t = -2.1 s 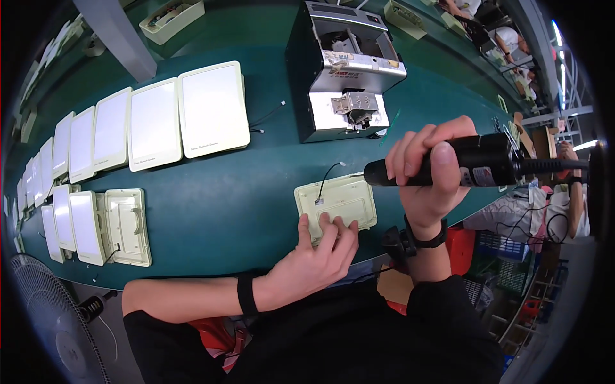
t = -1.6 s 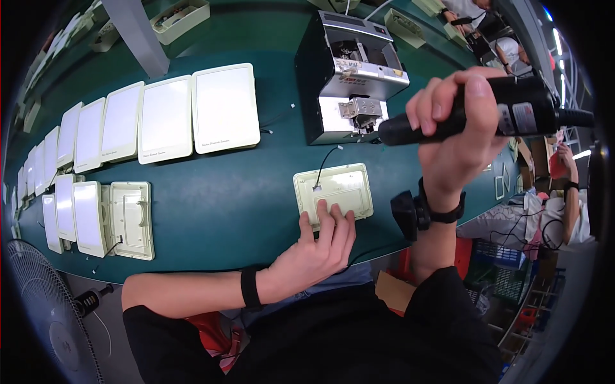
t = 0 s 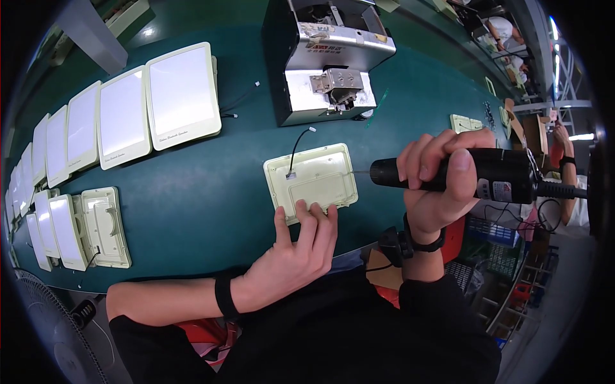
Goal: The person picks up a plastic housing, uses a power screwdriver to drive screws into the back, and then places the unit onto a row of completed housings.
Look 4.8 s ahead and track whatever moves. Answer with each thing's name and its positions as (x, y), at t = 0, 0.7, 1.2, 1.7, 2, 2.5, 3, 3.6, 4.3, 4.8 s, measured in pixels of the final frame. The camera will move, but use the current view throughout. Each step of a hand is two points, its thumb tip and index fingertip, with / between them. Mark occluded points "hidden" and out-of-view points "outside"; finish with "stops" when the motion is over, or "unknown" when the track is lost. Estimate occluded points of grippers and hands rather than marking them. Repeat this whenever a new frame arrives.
black power screwdriver: (454, 174) (470, 78) (360, 227) (349, 212) (493, 103) (480, 203) (449, 206) (514, 142) (436, 229) (416, 236)
pale green plastic housing: (310, 182) (310, 182) (310, 182) (310, 182) (309, 166) (318, 166) (314, 167) (322, 162) stops
left hand: (313, 240)/(325, 208) (320, 248)/(331, 219) (323, 245)/(326, 217) (323, 247)/(326, 217) (321, 247)/(328, 211) (318, 254)/(328, 211) (317, 258)/(327, 212) (327, 215)/(327, 166) (308, 202)/(311, 135) (309, 203)/(324, 146)
right hand: (462, 154)/(453, 144) (485, 33)/(479, 32) (379, 229)/(382, 163) (356, 206)/(353, 167) (542, 75)/(522, 61) (519, 191)/(506, 163) (457, 199)/(449, 178) (536, 99)/(521, 81) (443, 224)/(443, 187) (406, 229)/(408, 195)

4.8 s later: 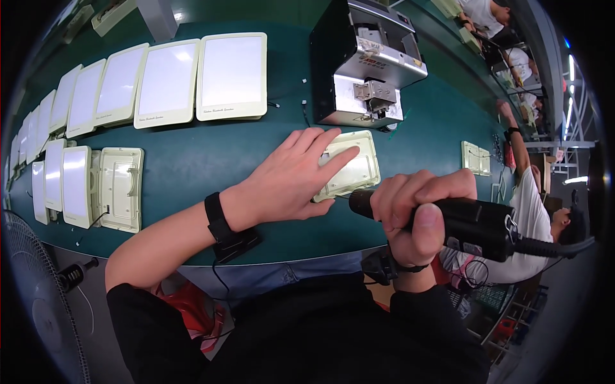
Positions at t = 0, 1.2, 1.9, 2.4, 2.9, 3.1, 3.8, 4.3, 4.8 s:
black power screwdriver: (434, 219) (516, 298) (495, 95) (447, 161) (436, 161) (430, 155) (431, 156) (500, 134) (478, 153)
pale green plastic housing: (344, 166) (166, 182) stops
pale green plastic housing: (470, 156) (472, 157) (366, 193) (343, 179) stops
left hand: (328, 199)/(351, 148) (451, 182)/(464, 164) (340, 253)/(352, 208) (335, 248)/(343, 206) unknown
right hand: (429, 209)/(428, 188) (518, 301)/(512, 286) (486, 60)/(482, 58) (450, 148)/(441, 131) (442, 152)/(436, 136) (432, 141)/(428, 130) (414, 132)/(414, 130) (506, 90)/(504, 87) (486, 121)/(486, 115)

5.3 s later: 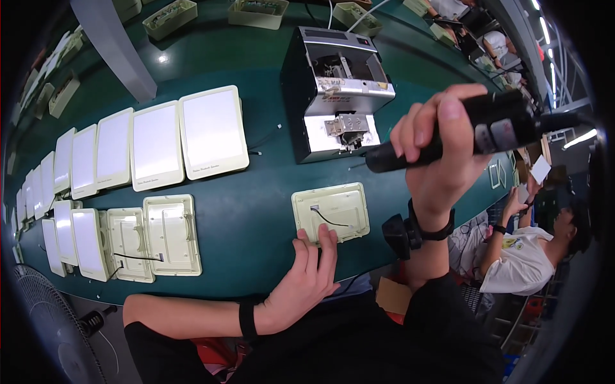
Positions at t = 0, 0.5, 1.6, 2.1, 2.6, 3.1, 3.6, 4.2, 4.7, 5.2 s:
black power screwdriver: (452, 136) (432, 165) (461, 167) (457, 169) (482, 158) (457, 177) (456, 193) (452, 193) (464, 202) (479, 202)
pale green plastic housing: (331, 214) (331, 214) (331, 214) (331, 214) (331, 214) (331, 214) (331, 214) (331, 214) (341, 218) (304, 252)
right hand: (445, 105)/(445, 101) (419, 144)/(420, 143) (467, 126)/(465, 124) (455, 136)/(455, 132) (497, 128)/(484, 117) (461, 152)/(455, 148) (448, 174)/(447, 170) (446, 175)/(447, 170) (467, 179)/(461, 178) (486, 178)/(479, 176)

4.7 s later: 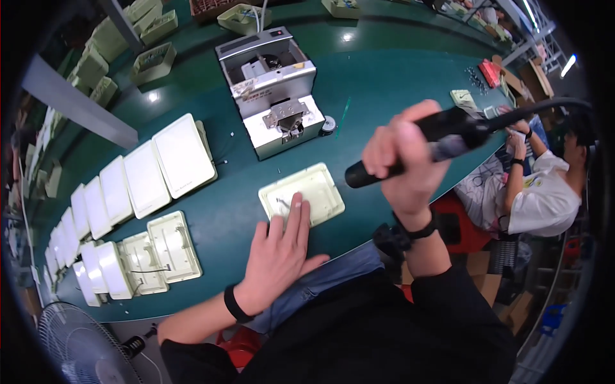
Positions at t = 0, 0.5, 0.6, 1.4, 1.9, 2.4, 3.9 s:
black power screwdriver: (418, 149) (443, 144) (413, 139) (351, 108) (347, 107) (366, 2) (296, 202)
pale green plastic housing: (302, 199) (263, 237) (259, 238) (258, 243) (252, 259) (320, 211) (296, 188)
left hand: (315, 253)/(299, 210) (225, 253)/(226, 238) (214, 253)/(220, 237) (225, 248)/(236, 230) (229, 262)/(229, 245) (324, 251)/(323, 228) (336, 250)/(341, 224)
right hand: (411, 121)/(406, 123) (440, 113)/(432, 114) (397, 115)/(395, 117) (331, 87)/(335, 86) (324, 89)/(329, 87) outside (280, 195)/(293, 169)

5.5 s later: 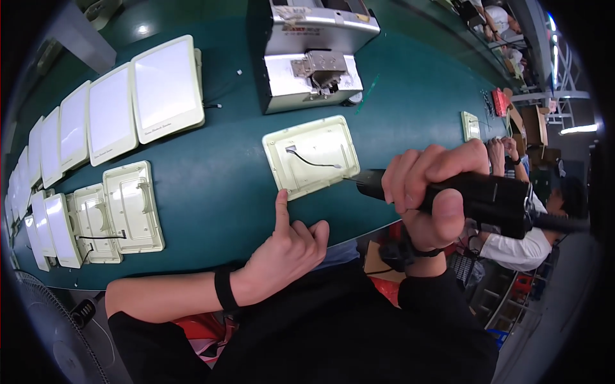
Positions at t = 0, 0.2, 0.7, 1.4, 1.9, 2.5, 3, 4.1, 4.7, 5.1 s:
black power screwdriver: (447, 196) (491, 118) (448, 205) (404, 231) (488, 201) (468, 190) (451, 199) (505, 205) (557, 224) (466, 32)
pale green plastic housing: (310, 156) (310, 156) (310, 156) (310, 156) (291, 228) (220, 294) (86, 228) hidden (75, 213) (75, 213)
pale green plastic housing: (470, 126) (470, 126) (470, 126) (470, 126) (470, 126) (470, 126) (470, 126) (470, 126) (367, 175) (311, 194)
left hand: (305, 231)/(296, 246) (308, 232)/(300, 245) (312, 229)/(300, 242) (316, 231)/(302, 239) (301, 261)/(309, 247) (194, 289)/(192, 281) (103, 235)/(77, 215) (450, 157)/(463, 146) (362, 221)/(375, 191) (312, 234)/(325, 206)
right hand: (453, 203)/(443, 170) (566, 117)/(524, 80) (552, 225)/(521, 179) (400, 245)/(403, 198) (532, 177)/(514, 171) (502, 162)/(486, 162) (476, 171)/(459, 168) (496, 209)/(498, 204) (568, 232)/(559, 204) outside

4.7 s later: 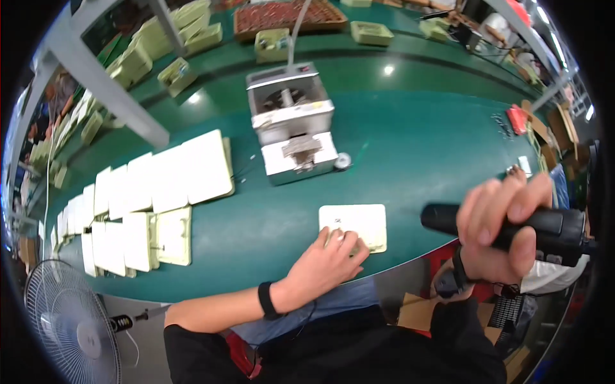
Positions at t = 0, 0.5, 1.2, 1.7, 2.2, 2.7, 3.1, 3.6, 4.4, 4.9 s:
black power screwdriver: (504, 228) (302, 116) (269, 208) (275, 209) (313, 157) (309, 115) (323, 189) (335, 200) (321, 156) (351, 204)
pale green plastic housing: (353, 228) (304, 246) (304, 246) (304, 246) (304, 246) (304, 246) (304, 246) (304, 246) (297, 228) (297, 229)
left hand: (358, 268)/(364, 240) (311, 279)/(318, 255) (314, 280)/(322, 255) (314, 278)/(321, 254) (313, 277)/(315, 261) (313, 279)/(315, 262) (312, 279)/(314, 262) (312, 282)/(315, 262) (300, 273)/(309, 244) (300, 274)/(307, 243)
right hand: (520, 233)/(509, 204) (275, 91)/(289, 87) (252, 203)/(276, 190) (263, 194)/(284, 171) (305, 123)/(312, 115) (298, 75)/(304, 75) (318, 160)/(321, 155) (325, 180)/(335, 182) (310, 120)/(319, 117) (347, 183)/(356, 179)

